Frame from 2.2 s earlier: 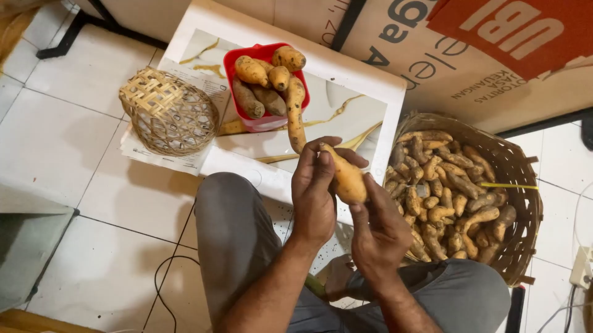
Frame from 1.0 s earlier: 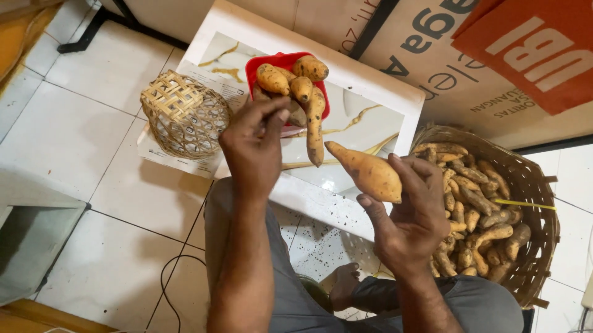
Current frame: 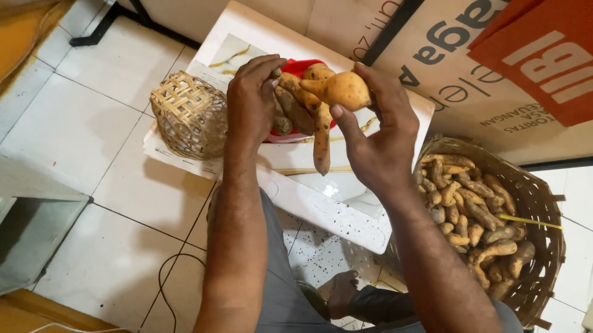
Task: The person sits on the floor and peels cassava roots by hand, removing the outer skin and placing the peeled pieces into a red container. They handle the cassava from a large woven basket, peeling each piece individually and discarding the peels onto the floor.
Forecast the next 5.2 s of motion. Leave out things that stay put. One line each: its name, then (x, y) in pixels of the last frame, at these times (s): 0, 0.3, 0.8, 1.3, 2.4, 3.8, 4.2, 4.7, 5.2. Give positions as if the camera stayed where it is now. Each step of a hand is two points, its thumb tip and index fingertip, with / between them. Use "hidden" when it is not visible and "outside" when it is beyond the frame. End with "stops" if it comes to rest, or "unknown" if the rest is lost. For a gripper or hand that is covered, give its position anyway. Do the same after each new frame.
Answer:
pear-shaped orange tuber: (343, 91) (316, 85) (318, 82) (322, 83) (314, 143) (307, 143) (298, 143) (281, 130) (277, 127)
long dark brown tuber: (280, 117) (280, 117) (280, 117) (280, 117) (280, 117) (274, 105) (272, 99) (263, 95) hidden
left hand: (272, 83)/(284, 60) (274, 93)/(289, 74) (289, 122)/(295, 87) (289, 132)/(298, 83) (288, 146)/(292, 85) (296, 119)/(294, 84) (296, 106)/(290, 78) (305, 99)/(287, 79) (297, 93)/(287, 75)
right hand: (336, 105)/(357, 66) (314, 104)/(323, 64) (314, 98)/(327, 65) (318, 97)/(334, 65) (309, 154)/(321, 129) (300, 154)/(314, 130) (293, 160)/(304, 134) (271, 144)/(286, 122) (283, 133)/(282, 116)

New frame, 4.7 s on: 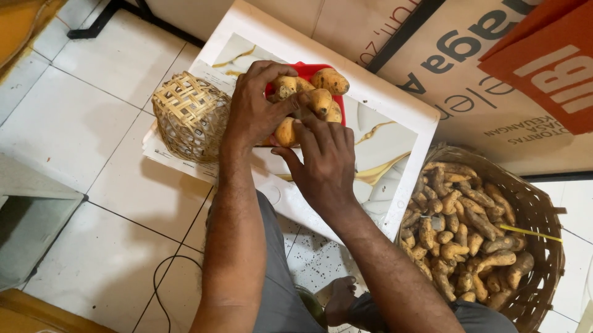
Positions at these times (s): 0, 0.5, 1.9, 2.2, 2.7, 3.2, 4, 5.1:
pear-shaped orange tuber: (287, 132) (281, 129) (283, 128) (283, 128) (305, 151) (294, 136) (295, 138) (275, 139)
left hand: (312, 101)/(294, 79) (305, 95)/(294, 75) (299, 88)/(300, 73) stops
right hand: (276, 146)/(293, 124) (289, 134)/(289, 118) (279, 138)/(291, 118) (280, 139)/(293, 118) (304, 168)/(334, 152) (287, 148)/(303, 126) (285, 151)/(302, 121) (274, 143)/(277, 125)

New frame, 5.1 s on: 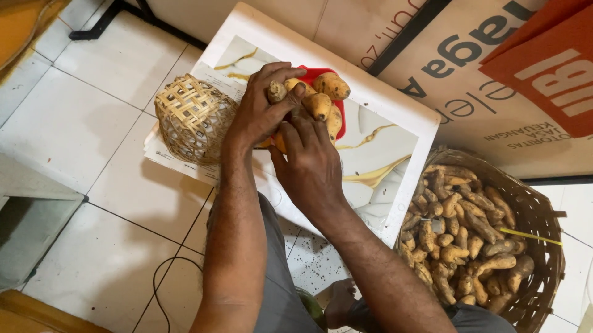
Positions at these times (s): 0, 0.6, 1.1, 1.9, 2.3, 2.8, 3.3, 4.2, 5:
pear-shaped orange tuber: (281, 141) (280, 135) (281, 130) (297, 134) stops
long dark brown tuber: (276, 92) (276, 95) (274, 92) (282, 98) (286, 120) stops
left hand: (305, 92)/(305, 77) (309, 99)/(305, 78) (303, 96)/(302, 67) (262, 79)/(293, 61) (253, 82)/(275, 50) (230, 109)/(244, 34) (369, 180)/(382, 175) (379, 249)/(372, 244) (380, 251)/(373, 247)
right hand: (279, 144)/(282, 126) (286, 139)/(286, 124) (289, 136)/(286, 133) (316, 183)/(319, 180) (345, 209)/(350, 203) (372, 239)/(379, 232) (416, 234)/(418, 232) (447, 183)/(444, 174) (387, 203)/(390, 201)

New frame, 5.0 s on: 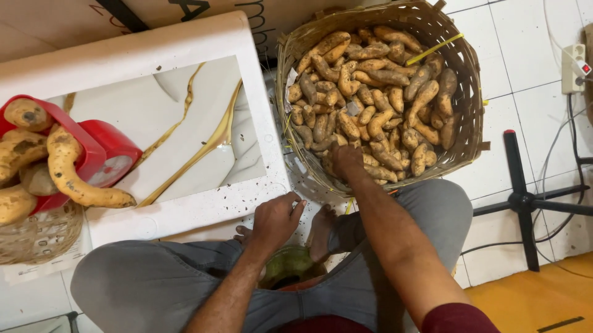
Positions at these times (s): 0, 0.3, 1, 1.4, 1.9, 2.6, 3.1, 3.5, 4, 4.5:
oblong speckled orange tuber: hidden (343, 123) (313, 209) (300, 207) (327, 205) (333, 196) (318, 189) (328, 194) (312, 198) (314, 199)
left hand: (301, 203)/(297, 202) (300, 204)/(298, 201) (303, 169)/(316, 170) (292, 177)/(301, 172) (333, 188)/(340, 184) (341, 207)/(340, 168) (302, 181)/(327, 174) (345, 210)/(338, 171) (297, 177)/(320, 168) (315, 183)/(328, 180)
right hand: (333, 158)/(338, 156) (338, 124)/(345, 119) (319, 170)/(297, 173) (308, 200)/(292, 209) (351, 192)/(321, 225) (350, 187)/(327, 213) (317, 197)/(310, 221) (352, 187)/(326, 210) (320, 194)/(303, 205) (325, 195)/(309, 217)

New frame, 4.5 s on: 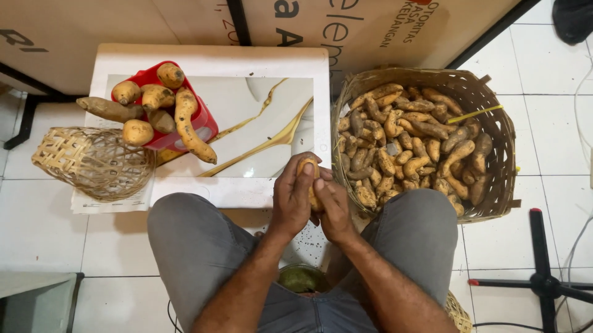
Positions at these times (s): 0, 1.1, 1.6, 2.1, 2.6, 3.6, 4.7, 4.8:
oblong speckled orange tuber: (310, 183) (309, 178) (308, 192) (308, 180) (305, 200) (316, 178) (311, 183) (309, 182)
left hand: (308, 164)/(321, 162) (302, 163)/(317, 146) (332, 213)/(325, 204) (325, 172)/(313, 167) (314, 214)/(312, 209) (321, 166)/(325, 161) (296, 160)/(319, 166) (282, 155)/(319, 162)
right hand: (322, 180)/(308, 203) (313, 185)/(297, 179) (304, 230)/(300, 208) (293, 193)/(301, 181) (307, 245)/(314, 218) (304, 201)/(310, 192) (309, 207)/(304, 193) (305, 208)/(299, 188)

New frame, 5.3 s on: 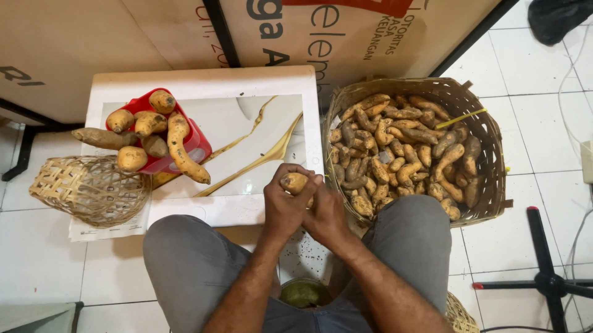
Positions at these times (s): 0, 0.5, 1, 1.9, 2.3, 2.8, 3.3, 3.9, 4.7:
oblong speckled orange tuber: (295, 184) (295, 189) (296, 191) (298, 193) (295, 205) (302, 187) (302, 190) (300, 197) (295, 201)
left hand: (320, 179)/(308, 176) (319, 200)/(315, 192) (278, 169)/(293, 171) (293, 172)/(297, 177) (308, 198)/(296, 196) (317, 195)/(311, 167) (295, 174)/(302, 169) (302, 200)/(303, 184) (299, 197)/(293, 194)
right hand: (292, 202)/(301, 189) (294, 227)/(287, 199) (290, 223)/(287, 206) (294, 217)/(300, 206) (302, 238)/(299, 215) (296, 218)/(289, 197) (296, 217)/(291, 203) (301, 235)/(302, 217) (290, 231)/(300, 208)

